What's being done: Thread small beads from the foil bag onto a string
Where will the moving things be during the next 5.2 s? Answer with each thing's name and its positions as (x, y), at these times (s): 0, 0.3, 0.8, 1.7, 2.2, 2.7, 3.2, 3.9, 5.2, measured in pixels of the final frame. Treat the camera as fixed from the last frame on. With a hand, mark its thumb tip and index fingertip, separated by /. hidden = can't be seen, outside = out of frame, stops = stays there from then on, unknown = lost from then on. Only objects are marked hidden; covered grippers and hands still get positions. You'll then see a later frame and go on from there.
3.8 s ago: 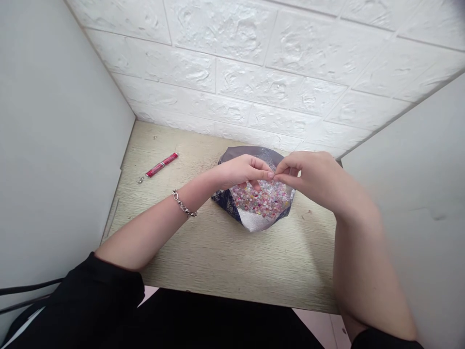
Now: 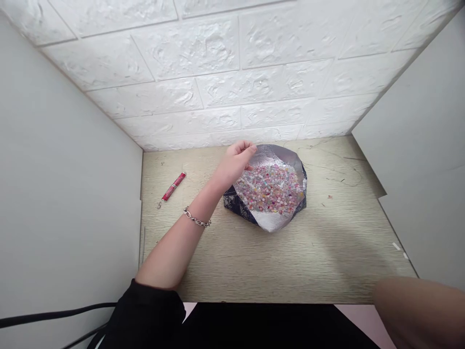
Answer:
thin string with small beads: (255, 147) (248, 147) (254, 147) (262, 158) (265, 161) (262, 162) (261, 163) (260, 160) (260, 159)
left hand: (256, 148)/(254, 153) (251, 147)/(248, 152) (256, 150)/(254, 154) (262, 157)/(261, 164) (266, 160)/(264, 167) (264, 159)/(259, 169) (264, 159)/(257, 172) (262, 158)/(256, 171) (263, 156)/(254, 168)

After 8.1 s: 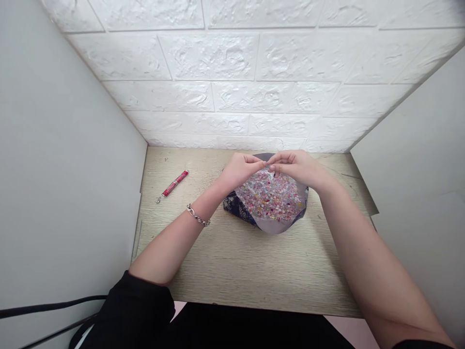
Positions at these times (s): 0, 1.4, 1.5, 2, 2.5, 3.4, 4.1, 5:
left hand: (269, 163)/(266, 171) (268, 170)/(261, 178) (267, 171)/(261, 178) (268, 172)/(260, 181) (270, 166)/(267, 174) stops

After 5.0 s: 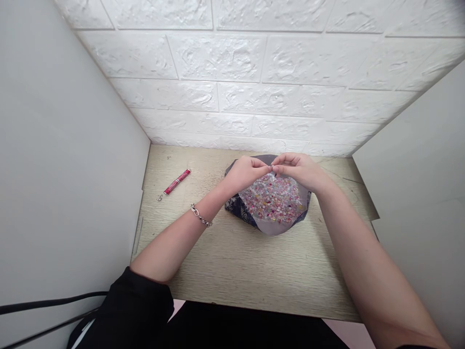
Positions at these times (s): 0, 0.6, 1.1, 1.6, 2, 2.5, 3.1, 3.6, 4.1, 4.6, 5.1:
left hand: (272, 168)/(269, 178) (274, 165)/(267, 179) (276, 157)/(269, 174) (278, 163)/(274, 176) (269, 168)/(270, 174) (276, 166)/(273, 175) (275, 164)/(276, 174) (275, 166)/(274, 175) (274, 167)/(275, 176) (273, 163)/(274, 172) (273, 163)/(275, 170)
right hand: (272, 169)/(272, 168) (270, 170)/(270, 170) (273, 166)/(272, 169) (276, 168)/(272, 172) (283, 157)/(282, 159) (282, 165)/(278, 168) (290, 177)/(286, 181) (270, 189)/(274, 192) (285, 194)/(282, 196) (288, 192)/(284, 196) (288, 192)/(285, 196)

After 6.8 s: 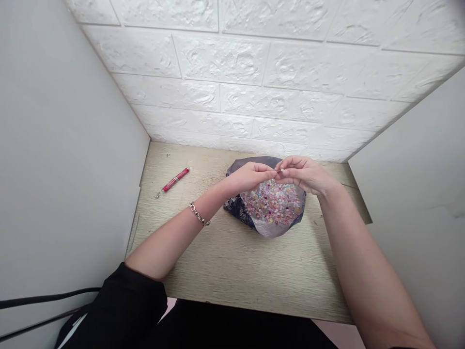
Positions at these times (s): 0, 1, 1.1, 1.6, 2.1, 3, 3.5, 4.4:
right hand: (281, 174)/(281, 170) (278, 167)/(278, 165) (278, 167)/(278, 165) (277, 170)/(277, 166) (275, 175)/(277, 174) (282, 167)/(281, 170) (298, 190)/(291, 194) (288, 194)/(288, 193)

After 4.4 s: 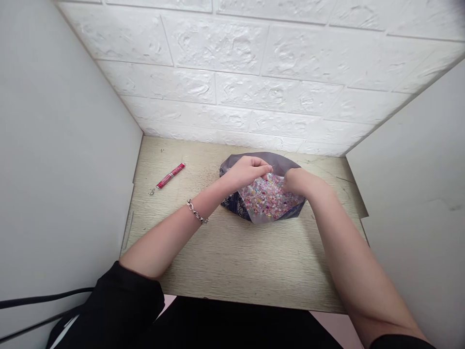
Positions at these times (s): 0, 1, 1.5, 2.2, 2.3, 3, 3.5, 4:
right hand: (285, 189)/(286, 188) (288, 187)/(283, 190) (285, 186)/(284, 189) (275, 164)/(274, 164) (275, 164)/(274, 164) (276, 163)/(274, 162) (272, 166)/(272, 165) (275, 169)/(279, 172)

